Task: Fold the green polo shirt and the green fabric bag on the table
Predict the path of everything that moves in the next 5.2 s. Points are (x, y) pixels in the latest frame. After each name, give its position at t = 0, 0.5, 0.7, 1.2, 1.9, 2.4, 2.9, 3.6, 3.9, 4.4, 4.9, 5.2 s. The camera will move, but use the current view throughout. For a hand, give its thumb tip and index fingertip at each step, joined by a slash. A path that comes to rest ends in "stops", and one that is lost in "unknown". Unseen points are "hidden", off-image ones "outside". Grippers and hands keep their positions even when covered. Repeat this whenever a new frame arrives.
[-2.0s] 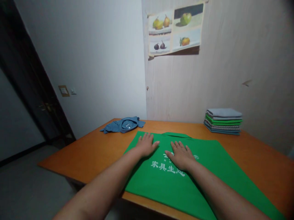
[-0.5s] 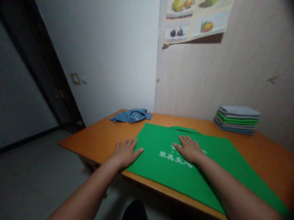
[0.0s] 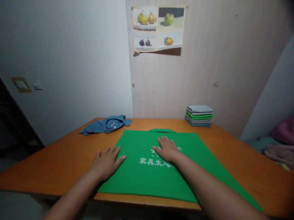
green polo shirt with white lettering: (164, 161) (164, 161) (164, 161) (162, 159) (163, 152) (160, 159) (157, 169) (159, 171) (156, 172) (157, 172) (158, 173) (156, 172)
left hand: (125, 158)/(121, 148) (134, 136)/(133, 131) (136, 135)/(135, 130) (136, 136)/(138, 132) (135, 128)/(136, 128) (130, 140)/(130, 138) (124, 156)/(124, 155) (126, 139)/(125, 138) (118, 160)/(119, 157) (117, 173)/(119, 169) (118, 175)/(109, 178) (134, 174)/(130, 173)
right hand: (153, 147)/(159, 139) (167, 135)/(168, 132) (180, 135)/(179, 131) (181, 137)/(179, 133) (182, 130)/(181, 129) (194, 145)/(193, 144) (203, 162)/(202, 160) (200, 143)/(199, 142) (211, 173)/(209, 169) (211, 185)/(207, 183) (214, 185)/(206, 180) (214, 191)/(202, 181)

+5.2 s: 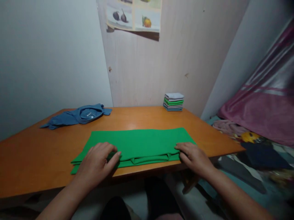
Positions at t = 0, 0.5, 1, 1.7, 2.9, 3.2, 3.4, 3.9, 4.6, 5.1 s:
left hand: (120, 154)/(115, 155) (127, 144)/(122, 147) (146, 145)/(144, 134) (146, 146)/(145, 134) (111, 155)/(114, 147) (91, 151)/(95, 145) (89, 148)/(88, 144) (89, 137)/(89, 133) (102, 135)/(104, 134) (99, 138)/(102, 136)
right hand: (182, 152)/(175, 149) (179, 136)/(176, 137) (157, 140)/(158, 132) (154, 142)/(155, 133) (165, 134)/(166, 129) (138, 147)/(135, 139) (116, 154)/(115, 146) (109, 136)/(107, 136) (104, 148)/(99, 146) (95, 162)/(91, 156)

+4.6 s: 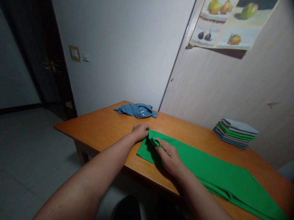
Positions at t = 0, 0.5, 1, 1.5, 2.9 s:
right hand: (157, 147)/(152, 143) (148, 156)/(144, 148) (146, 162)/(145, 153) (146, 158)/(141, 154) (197, 175)/(194, 174)

